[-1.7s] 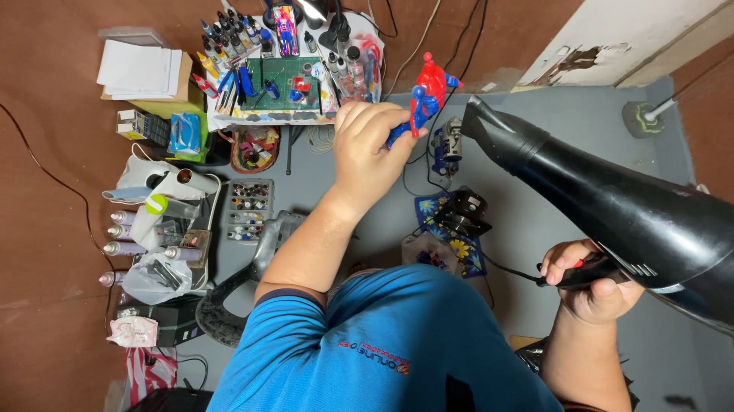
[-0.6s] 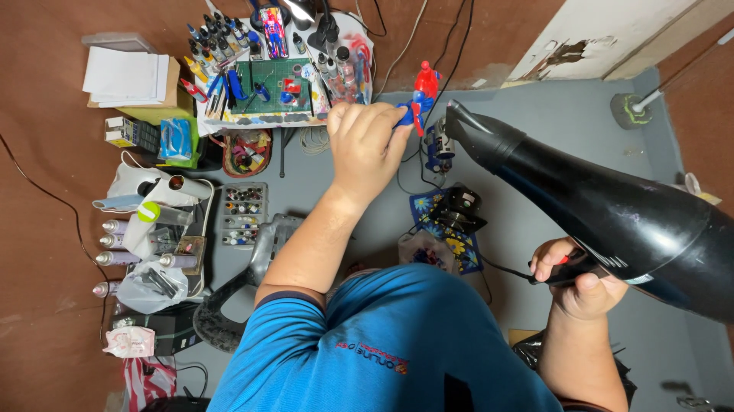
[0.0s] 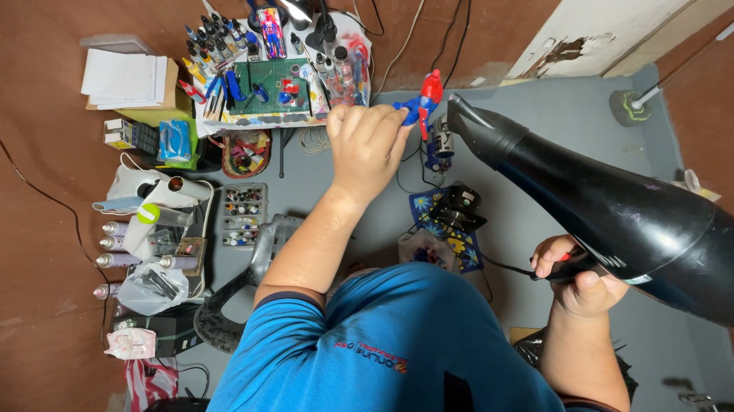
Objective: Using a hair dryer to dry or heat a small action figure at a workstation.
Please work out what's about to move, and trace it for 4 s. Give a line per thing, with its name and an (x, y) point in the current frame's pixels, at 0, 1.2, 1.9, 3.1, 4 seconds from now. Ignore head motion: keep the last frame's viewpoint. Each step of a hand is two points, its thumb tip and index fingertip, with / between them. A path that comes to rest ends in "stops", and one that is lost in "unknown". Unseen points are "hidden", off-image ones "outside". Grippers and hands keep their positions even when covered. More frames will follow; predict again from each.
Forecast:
red and blue action figure: (425, 100) (427, 103) (444, 115) (466, 155) (415, 133)
black hair dryer: (608, 212) (600, 210) (614, 220) (639, 260) (583, 228)
left hand: (408, 122)/(404, 116) (395, 102)/(401, 109) (409, 115)/(416, 120) (443, 168)/(440, 167) (408, 157)/(404, 144)
right hand: (585, 278)/(571, 240) (572, 269)/(584, 219) (586, 278)/(591, 231) (621, 314)/(610, 272) (562, 288)/(570, 241)

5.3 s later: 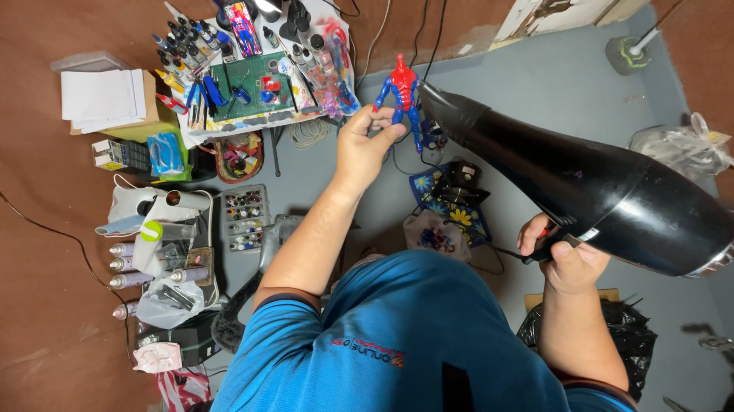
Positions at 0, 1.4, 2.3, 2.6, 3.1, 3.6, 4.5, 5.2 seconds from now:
red and blue action figure: (403, 98) (415, 110) (420, 103) (421, 103) (421, 103) (420, 102) (421, 103) (406, 105)
black hair dryer: (579, 183) (590, 188) (590, 186) (589, 186) (589, 187) (590, 186) (592, 185) (610, 180)
left hand: (401, 128)/(394, 116) (396, 126)/(398, 122) (399, 114)/(397, 116) (399, 112)/(399, 113) (399, 112)/(399, 114) (399, 113)/(398, 113) (402, 117)/(400, 113) (400, 132)/(389, 123)
right hand: (558, 247)/(562, 201) (570, 251)/(567, 213) (568, 246)/(556, 220) (569, 247)/(552, 228) (570, 246)/(553, 225) (570, 244)/(556, 219) (571, 245)/(558, 221) (591, 244)/(576, 214)

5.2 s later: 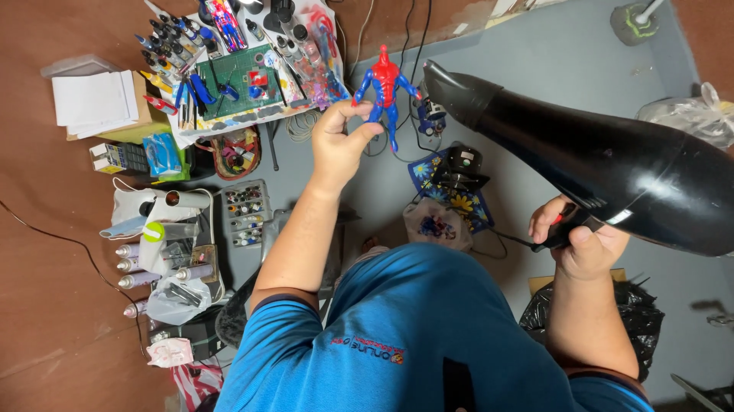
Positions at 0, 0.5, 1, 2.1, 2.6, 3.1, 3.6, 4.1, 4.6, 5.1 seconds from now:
red and blue action figure: (384, 95) (384, 111) (379, 110) (390, 113) (384, 107) stops
black hair dryer: (596, 164) (592, 167) (584, 168) (582, 168) (583, 171) (577, 171) stops
left hand: (380, 123)/(368, 115) (370, 134)/(378, 131) (391, 137)/(391, 128) (401, 137)/(404, 131) (374, 124)/(374, 115) (372, 125)/(373, 118) stops
right hand: (577, 231)/(563, 200) (579, 237)/(560, 211) (570, 236)/(551, 213) (567, 235)/(547, 215) (567, 238)/(553, 215) (564, 237)/(551, 211) stops

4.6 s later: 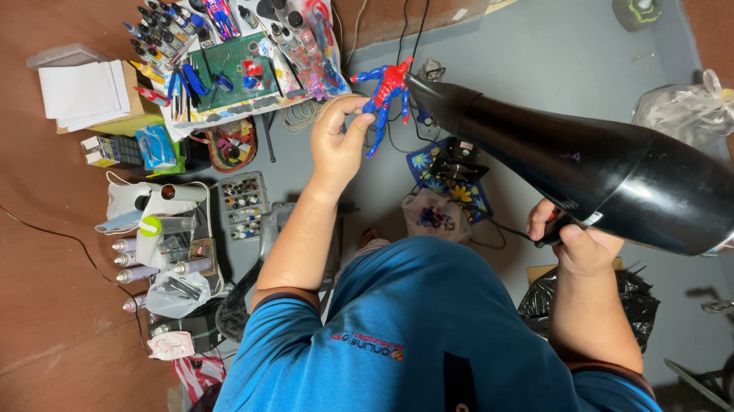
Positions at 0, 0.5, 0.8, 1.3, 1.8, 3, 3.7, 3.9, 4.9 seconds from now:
left hand: (370, 113)/(371, 107) (369, 112)/(369, 108) (370, 113)/(370, 109) (367, 113)/(366, 108) (366, 114)/(365, 109) (367, 112)/(366, 105) (375, 117)/(380, 110) (380, 119)/(385, 115) (396, 131)/(400, 121)
right hand: (565, 229)/(555, 196) (564, 229)/(554, 199) (564, 229)/(557, 199) (563, 231)/(560, 195) (561, 231)/(558, 193) (562, 226)/(553, 194) (565, 228)/(547, 208) stops

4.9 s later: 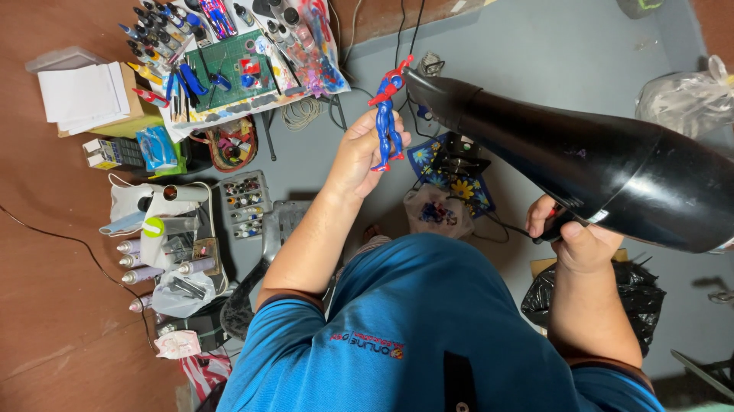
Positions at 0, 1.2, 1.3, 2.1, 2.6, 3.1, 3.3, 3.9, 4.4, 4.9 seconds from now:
red and blue action figure: (384, 103) (383, 104) (383, 104) (377, 96) (377, 94) (380, 94) (380, 94) (373, 101) (409, 117) (434, 146)
black hair dryer: (581, 158) (580, 158) (579, 158) (578, 158) (575, 159) (575, 159) (575, 161) (573, 169) (602, 175) (631, 195)
left hand: (394, 127)/(398, 117) (391, 125)/(395, 115) (389, 124)/(393, 115) (362, 111)/(362, 102) (364, 111)/(362, 102) (368, 112)/(370, 103) (368, 112)/(370, 102) (379, 114)/(384, 110) (420, 144)/(427, 135) (447, 172)/(454, 163)
right hand: (567, 226)/(547, 206) (565, 224)/(550, 201) (564, 224)/(552, 198) (567, 225)/(566, 180) (563, 225)/(559, 187) (564, 225)/(554, 191) (563, 228)/(544, 203) (563, 232)/(541, 204) (589, 244)/(566, 217) (626, 262)/(603, 228)

